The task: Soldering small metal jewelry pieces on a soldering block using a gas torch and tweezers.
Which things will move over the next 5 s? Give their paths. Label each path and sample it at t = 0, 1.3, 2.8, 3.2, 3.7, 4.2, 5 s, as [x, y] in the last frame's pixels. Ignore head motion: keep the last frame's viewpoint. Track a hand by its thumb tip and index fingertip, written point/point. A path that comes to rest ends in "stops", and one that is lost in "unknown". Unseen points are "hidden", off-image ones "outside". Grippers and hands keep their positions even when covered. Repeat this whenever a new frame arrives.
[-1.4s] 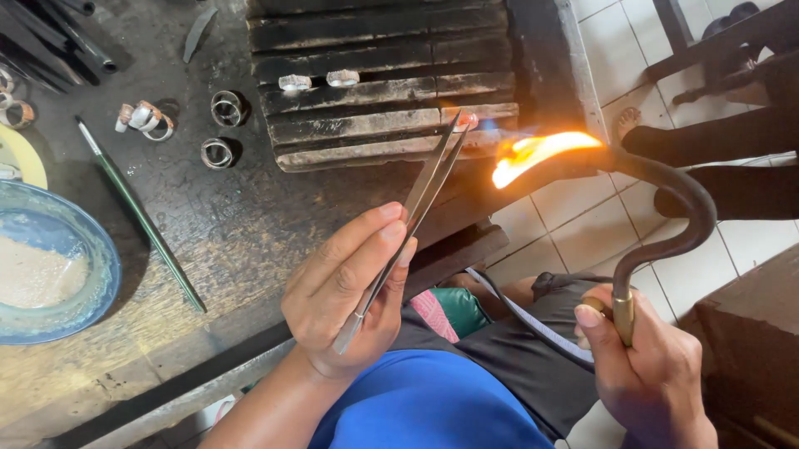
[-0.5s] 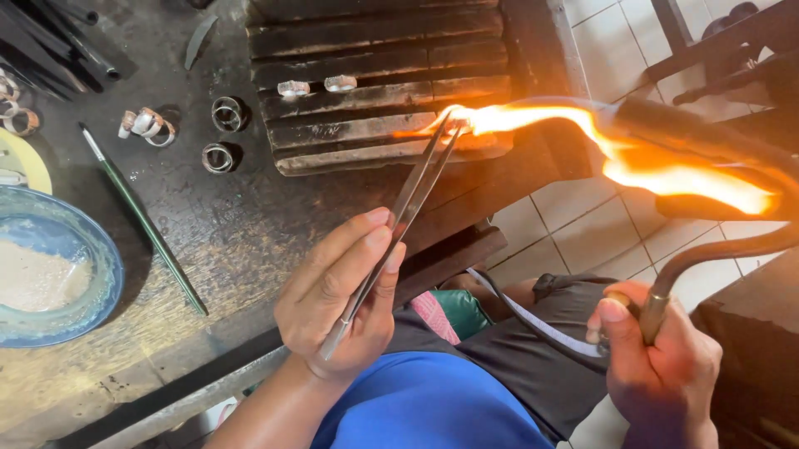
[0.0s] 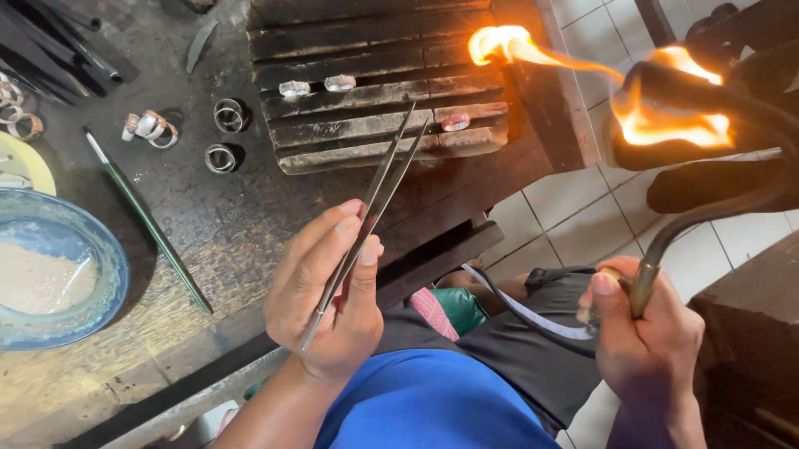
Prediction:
gas torch with curved black neck: [784, 175] [677, 161] [654, 184] [684, 176] [690, 169] [672, 170] [624, 187]
long steel tweezers: [366, 229] [351, 232] [394, 225] [335, 211] [342, 195] [402, 218] [413, 227]
left hand: [371, 243]/[353, 227] [355, 245]/[337, 227] [398, 234]/[387, 217] [344, 221]/[336, 197] [356, 196]/[353, 178] [396, 219]/[411, 207] [412, 236]/[417, 233]
right hand: [607, 278]/[597, 277] [564, 290]/[559, 286] [561, 289]/[560, 290] [568, 287]/[566, 287] [573, 284]/[571, 284] [571, 278]/[570, 283] [554, 283]/[557, 285]

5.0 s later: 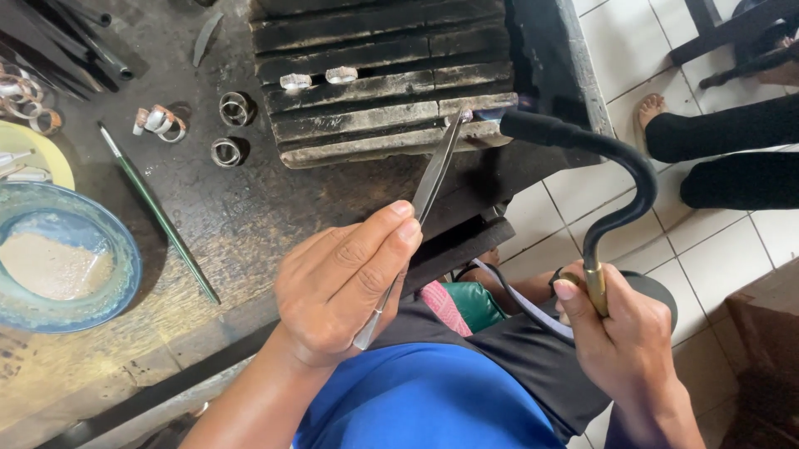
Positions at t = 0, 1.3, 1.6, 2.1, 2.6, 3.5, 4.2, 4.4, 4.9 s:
gas torch with curved black neck: [645, 185] [626, 183] [600, 168] [606, 164] [719, 167] [656, 181] [643, 172] [636, 173] [685, 172]
long steel tweezers: [409, 227] [405, 232] [403, 233] [376, 229] [386, 223] [385, 221] [379, 228] [378, 230] [357, 231]
left hand: [409, 236]/[412, 234] [405, 246]/[406, 236] [402, 241]/[400, 231] [382, 234]/[372, 220] [391, 228]/[381, 214] [386, 231]/[376, 217] [384, 230]/[377, 218] [384, 235]/[377, 220] [366, 237]/[353, 221]
right hand: [565, 284]/[569, 286] [559, 283]/[561, 284] [550, 274]/[555, 274] [555, 272]/[560, 272] [577, 275]/[573, 280] [564, 284]/[561, 284] [559, 280]/[557, 283] [556, 282]/[549, 279] [566, 284]/[563, 287]

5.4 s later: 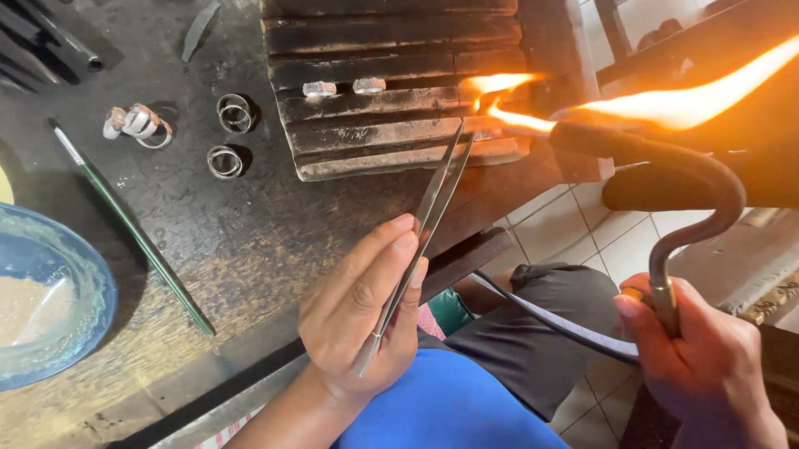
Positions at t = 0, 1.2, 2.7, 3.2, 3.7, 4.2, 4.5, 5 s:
gas torch with curved black neck: [732, 197] [768, 223] [753, 211] [775, 224] [728, 212] [647, 209] [664, 209] [678, 205]
long steel tweezers: [415, 249] [406, 248] [408, 245] [419, 246] [446, 245] [467, 245] [465, 250] [422, 248]
left hand: [418, 264]/[410, 241] [406, 266]/[397, 243] [409, 263]/[399, 242] [417, 263]/[407, 242] [441, 263]/[436, 244] [461, 261]/[460, 245] [462, 263]/[461, 249] [437, 253]/[436, 219]
right hand: [631, 304]/[631, 297] [644, 328]/[647, 316] [624, 318]/[626, 310] [617, 310]/[613, 315] [593, 298]/[588, 288] [576, 296]/[575, 300] [581, 295]/[577, 288] [586, 293]/[582, 289]

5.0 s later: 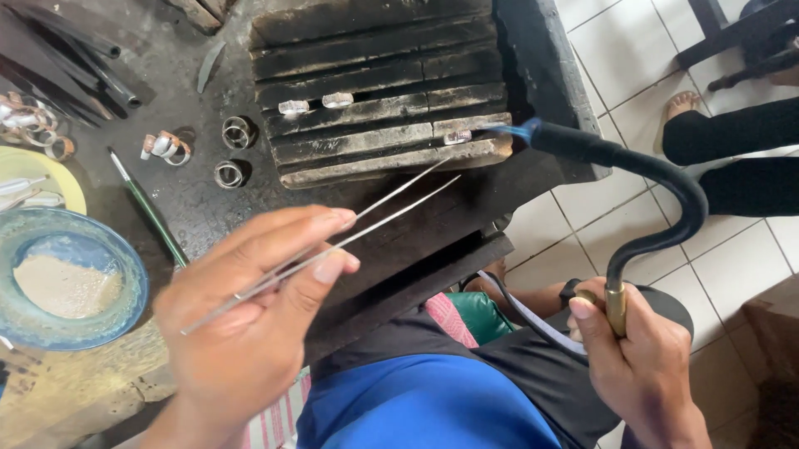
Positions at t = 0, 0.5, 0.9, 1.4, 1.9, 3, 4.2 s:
gas torch with curved black neck: [694, 205] [731, 196] [698, 195] [665, 180] [662, 173] [667, 174] [660, 185]
long steel tweezers: [322, 247] [318, 153] [289, 218] [214, 284] [178, 282] [148, 238] [284, 283]
silver ring: [458, 137] [458, 137] [433, 116] [349, 143] [328, 147] [320, 151] [347, 154]
left hand: [339, 253]/[336, 221] [345, 160]/[348, 141] [313, 208]/[308, 190] [213, 294]/[205, 286] [182, 296]/[168, 280] [126, 254]/[144, 228] [289, 291]/[277, 279]
right hand: [584, 303]/[583, 299] [593, 299]/[591, 300] [584, 300]/[583, 294] [567, 297]/[567, 295] [563, 291]/[562, 294] [559, 293]/[560, 302] [564, 287]/[563, 292]

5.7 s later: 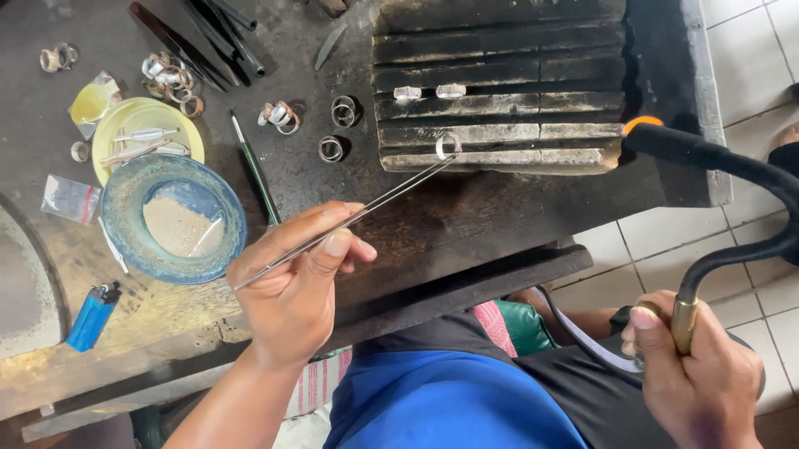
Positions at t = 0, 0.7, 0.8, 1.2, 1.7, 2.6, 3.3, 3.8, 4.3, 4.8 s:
gas torch with curved black neck: [791, 206] outside outside outside [733, 257] [734, 239] [663, 109] [648, 131] [663, 167] [630, 153]
long steel tweezers: [343, 223] [342, 208] [342, 208] [331, 216] [165, 200] [142, 200] [321, 288] [389, 333] [414, 310] [415, 292]
silver ring: [448, 147] [454, 149] [454, 147] [448, 150] [257, 108] [280, 118] stops
left hand: [343, 235]/[345, 215] [327, 225]/[337, 204] [325, 222]/[336, 202] [320, 228]/[331, 207] [179, 198]/[168, 179] [153, 203]/[143, 181] [323, 296]/[308, 278] [388, 341]/[384, 330] [416, 322]/[421, 309] [417, 298]/[423, 286]
right hand: [646, 312]/[644, 316] [653, 310]/[649, 319] [654, 310]/[650, 319] [656, 313]/[651, 318] [648, 307]/[640, 325] [638, 301]/[632, 303] [567, 275]/[561, 290] [572, 286]/[569, 284] [578, 303]/[589, 300] [562, 287]/[574, 304]

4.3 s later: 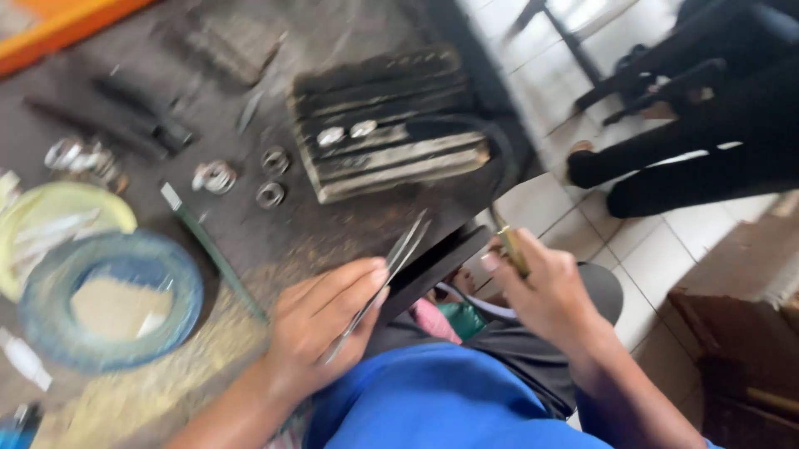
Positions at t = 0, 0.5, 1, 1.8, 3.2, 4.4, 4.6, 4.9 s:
gas torch with curved black neck: [509, 152] [488, 148] [501, 150] [533, 145] [530, 240] [515, 185] [511, 189] [520, 194]
long steel tweezers: [378, 287] [374, 276] [373, 280] [325, 292] [249, 234] stops
blue lighter: [17, 430] [17, 430] [17, 430] [17, 430] outside [388, 210] [395, 208] [409, 204]
left hand: [383, 294]/[385, 279] [378, 279]/[381, 265] [374, 283]/[376, 269] [318, 315]/[324, 287] outside [334, 184]/[412, 205] [335, 175]/[424, 208] [352, 169]/[446, 209]
right hand: [491, 261]/[497, 257] [477, 254]/[489, 263] [472, 259]/[485, 261] [489, 256]/[493, 261] [501, 258]/[500, 278] [467, 293]/[468, 308] [466, 301]/[467, 311] [472, 304]/[471, 311]

